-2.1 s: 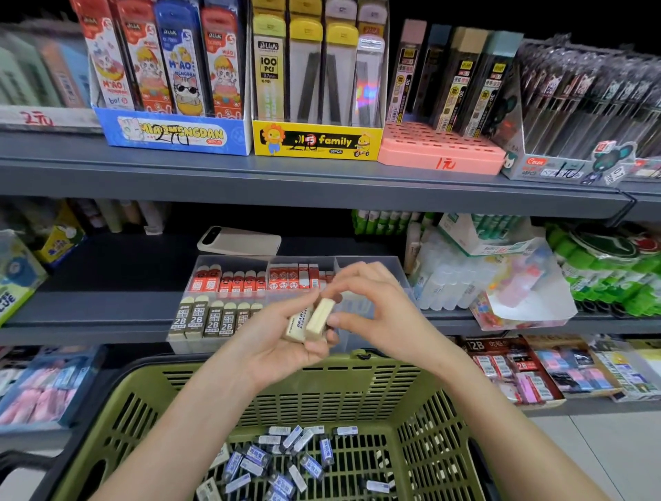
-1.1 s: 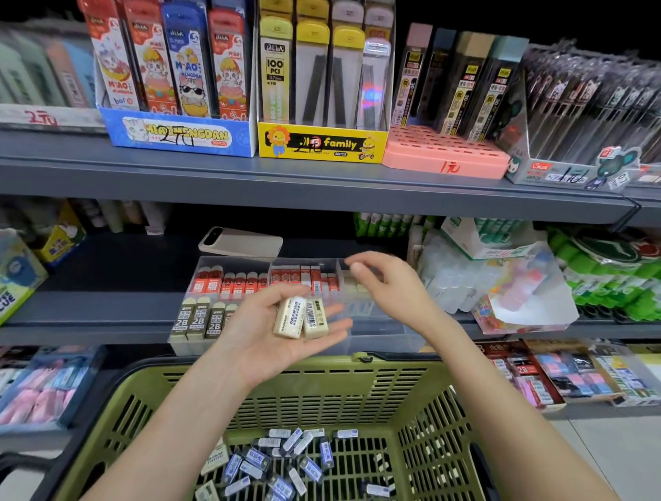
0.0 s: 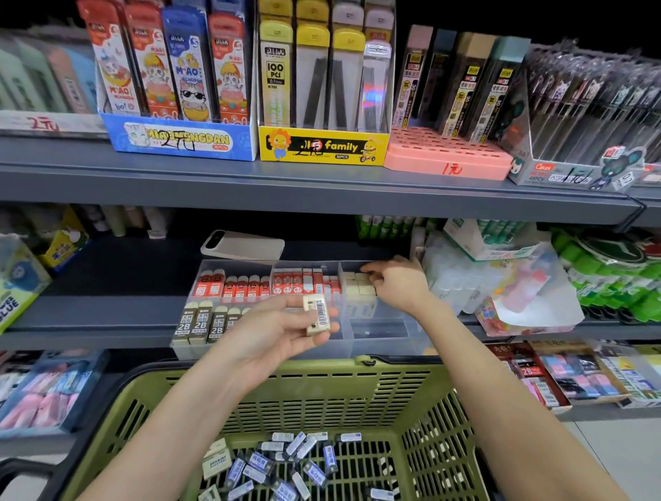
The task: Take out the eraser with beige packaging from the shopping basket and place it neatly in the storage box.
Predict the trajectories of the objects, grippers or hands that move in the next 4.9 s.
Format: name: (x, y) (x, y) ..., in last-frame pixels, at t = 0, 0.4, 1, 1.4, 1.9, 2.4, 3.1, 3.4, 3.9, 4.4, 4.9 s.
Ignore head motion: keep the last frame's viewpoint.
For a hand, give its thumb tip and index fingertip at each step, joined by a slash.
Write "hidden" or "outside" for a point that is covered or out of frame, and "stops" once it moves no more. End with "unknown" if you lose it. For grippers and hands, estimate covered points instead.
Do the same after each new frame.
beige eraser: (317, 313) (344, 323) (385, 302) stops
beige eraser: hidden hidden hidden hidden outside outside outside (161, 471) (125, 487) (45, 483) (70, 468)
beige eraser: (209, 496) (209, 496) (209, 496) (209, 496) (209, 496) (209, 496) (209, 496) (209, 496) (207, 466) (122, 431) (141, 453)
beige eraser: (216, 447) (216, 447) (216, 447) (216, 447) (216, 447) (216, 447) (216, 447) (216, 447) (214, 449) (211, 450) (224, 437)
left hand: (318, 320)/(323, 306) (347, 324)/(346, 311) (348, 350)/(349, 328) (342, 352)/(348, 326) (288, 398)/(294, 384) (251, 497)/(263, 471) (249, 460)/(259, 443) (190, 408)/(208, 401) (176, 417)/(185, 417) (122, 389)/(134, 393) (161, 403)/(166, 415)
right hand: (375, 270)/(361, 263) (344, 313)/(334, 309) (389, 286)/(377, 286) (391, 294)/(380, 280) (352, 415)/(342, 407) outside (262, 485)/(258, 483) (217, 483)/(220, 473) (197, 484)/(216, 435) (212, 466)/(216, 431) (192, 479)/(209, 452)

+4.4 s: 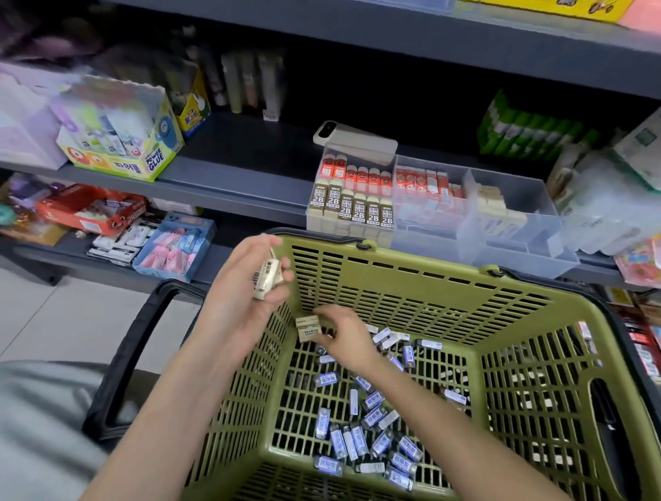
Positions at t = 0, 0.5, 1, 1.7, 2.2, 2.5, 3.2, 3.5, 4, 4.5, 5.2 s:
beige eraser: (262, 279) (270, 277) (436, 270) (486, 202) (484, 196) (483, 192) (481, 184) (484, 191) (476, 189) (485, 189) (578, 185)
beige eraser: (270, 275) (281, 298) (414, 298) (452, 240) (450, 224) (476, 218) (480, 195) (490, 200) (546, 166) (508, 196) hidden
beige eraser: (309, 333) (314, 322) (448, 293) (490, 224) (490, 201) (518, 179) (512, 203) hidden hidden hidden hidden
beige eraser: (307, 322) (322, 313) (470, 265) (516, 199) hidden hidden hidden hidden hidden hidden hidden
left hand: (270, 240)/(285, 244) (301, 261)/(302, 273) (458, 265)/(448, 283) (495, 200)/(487, 222) (494, 180)/(479, 196) (521, 166)/(504, 184) (496, 210)/(476, 188) (498, 217)/(493, 195) (467, 196)/(482, 172) (475, 194)/(475, 185) (563, 182)/(567, 188)
right hand: (312, 333)/(313, 308) (299, 336)/(312, 321) (456, 287)/(449, 262) (527, 191)/(517, 182) (533, 168)/(515, 177) (532, 173)/(529, 189) (525, 193)/(501, 195) (511, 175)/(493, 187) (557, 162)/(553, 152) (522, 189)/(496, 182) (579, 190)/(578, 165)

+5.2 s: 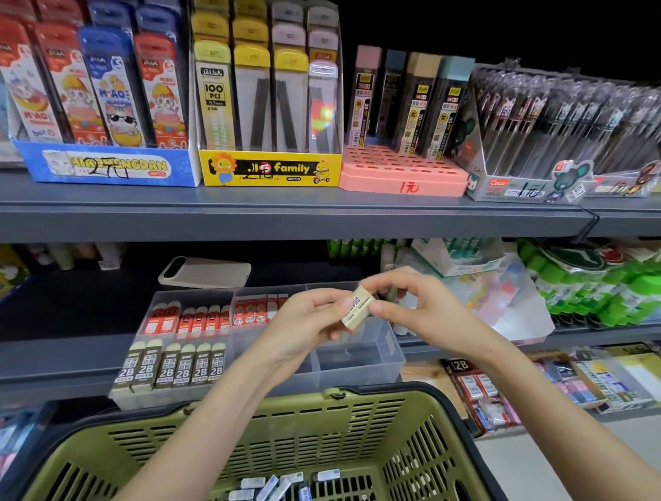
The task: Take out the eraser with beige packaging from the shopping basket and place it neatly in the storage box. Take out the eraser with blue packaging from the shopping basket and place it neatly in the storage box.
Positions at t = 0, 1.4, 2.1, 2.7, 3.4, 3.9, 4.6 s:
left hand: (355, 301)/(366, 301) (359, 335)/(354, 305) outside/(217, 481) outside outside outside (233, 492)/outside
right hand: (366, 307)/(355, 289) (378, 321)/(377, 317) outside outside outside outside outside

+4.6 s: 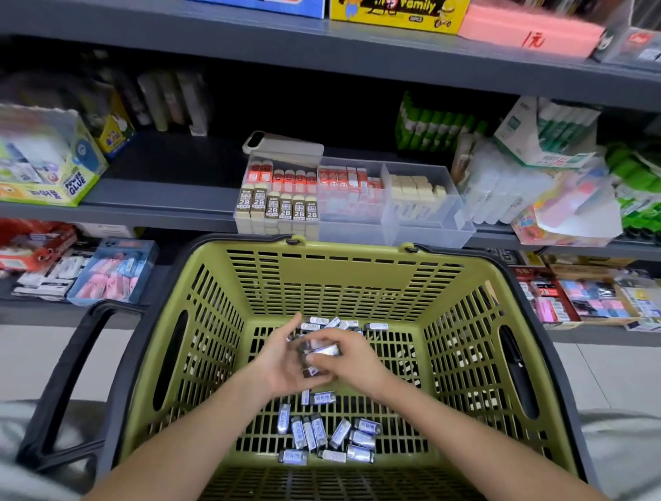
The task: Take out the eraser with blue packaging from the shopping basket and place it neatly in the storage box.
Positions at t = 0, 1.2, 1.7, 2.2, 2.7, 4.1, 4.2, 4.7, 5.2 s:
blue eraser: hidden (338, 349) (361, 309) (336, 208) (337, 220) (331, 227) stops
blue eraser: hidden (307, 327) (348, 277) (277, 160) (285, 155) (286, 185) (288, 186) (298, 183) (340, 213)
blue eraser: hidden hidden (329, 300) (268, 194) (275, 184) hidden hidden hidden (288, 190)
blue eraser: hidden (286, 336) (310, 311) (247, 211) (258, 202) (263, 208) (263, 209) (276, 207) (270, 199)
left hand: (312, 315)/(330, 341) (319, 316)/(323, 320) (353, 279)/(355, 286) (278, 164)/(288, 176) (285, 160)/(297, 166) (279, 158)/(307, 176) (279, 158)/(308, 177) (293, 168)/(310, 175) (274, 163)/(291, 172)
right hand: (309, 357)/(303, 340) (347, 354)/(342, 352) (355, 296)/(351, 286) (338, 203)/(342, 204) (327, 212)/(337, 234) (333, 196)/(344, 211) (313, 174)/(307, 176) (306, 189)/(297, 156) (348, 210)/(355, 221)

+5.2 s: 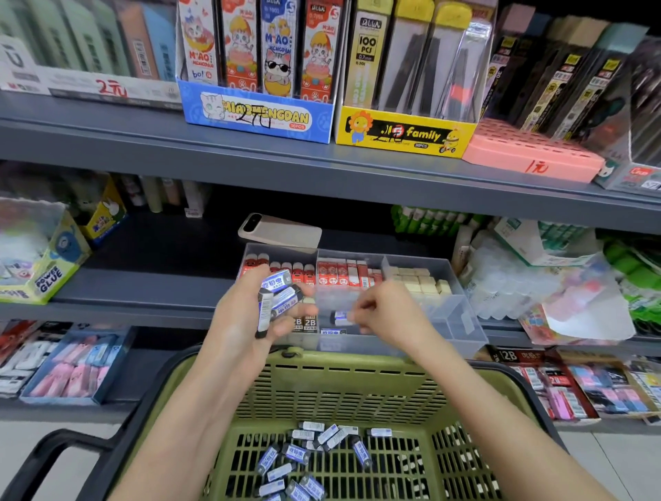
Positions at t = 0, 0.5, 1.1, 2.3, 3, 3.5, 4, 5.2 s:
blue eraser: (276, 281) (288, 297) (350, 293) (332, 313) stops
blue eraser: (285, 302) (291, 319) (281, 319) (280, 314) (361, 300) (369, 328) (363, 336) hidden
blue eraser: (264, 313) (270, 327) (262, 333) (251, 331) (293, 323) (285, 319) (295, 335) (361, 283)
left hand: (271, 271)/(289, 283) (278, 264)/(311, 294) (264, 260)/(280, 294) (291, 298)/(305, 280) (320, 281)/(340, 283) (291, 288)/(315, 295) (297, 306)/(311, 312) (352, 282)/(364, 293)
right hand: (349, 311)/(356, 323) (336, 295)/(344, 311) (363, 286)/(367, 285) (345, 289)/(348, 311) (355, 296)/(348, 283) (362, 320)/(371, 321) (361, 332)/(369, 336) (361, 281)/(351, 279)

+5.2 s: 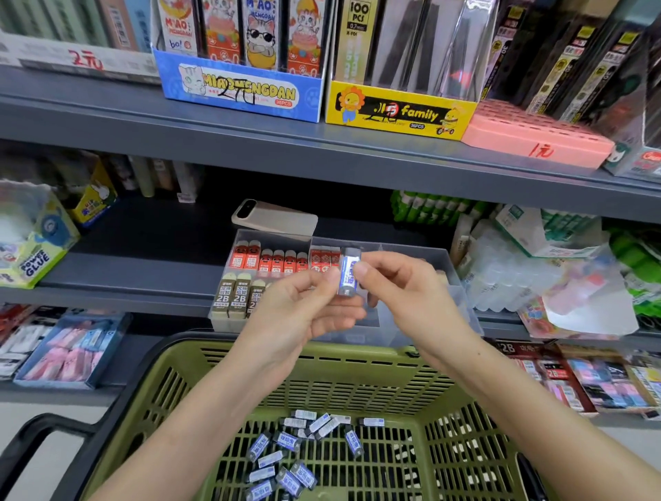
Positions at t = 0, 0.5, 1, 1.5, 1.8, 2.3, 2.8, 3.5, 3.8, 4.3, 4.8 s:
blue eraser: (350, 272) (359, 313) (353, 321) hidden hidden hidden hidden hidden hidden hidden hidden
blue eraser: hidden hidden hidden hidden hidden (328, 429) (351, 439) (332, 439) (341, 444) (384, 349) (351, 308)
bunch of blue erasers: hidden hidden hidden hidden (286, 444) (284, 436) (281, 465) (296, 447) (312, 429) (278, 385) (264, 325)
left hand: (340, 270)/(353, 282) (279, 308)/(287, 307) (278, 317)/(287, 308) (271, 366)/(281, 362) (287, 457)/(290, 418) (295, 437)/(289, 432) (289, 425)/(300, 441) (327, 434)/(321, 428) (326, 395)/(330, 405) (289, 343)/(306, 357) (278, 275)/(290, 290)
right hand: (351, 269)/(341, 268) (354, 297)/(347, 305) (345, 310)/(339, 316) (346, 341)/(339, 347) (337, 431)/(331, 401) (321, 430)/(328, 418) (331, 433)/(343, 415) (321, 444)/(325, 443) (328, 428)/(330, 411) (381, 369)/(368, 345) (341, 303)/(354, 295)

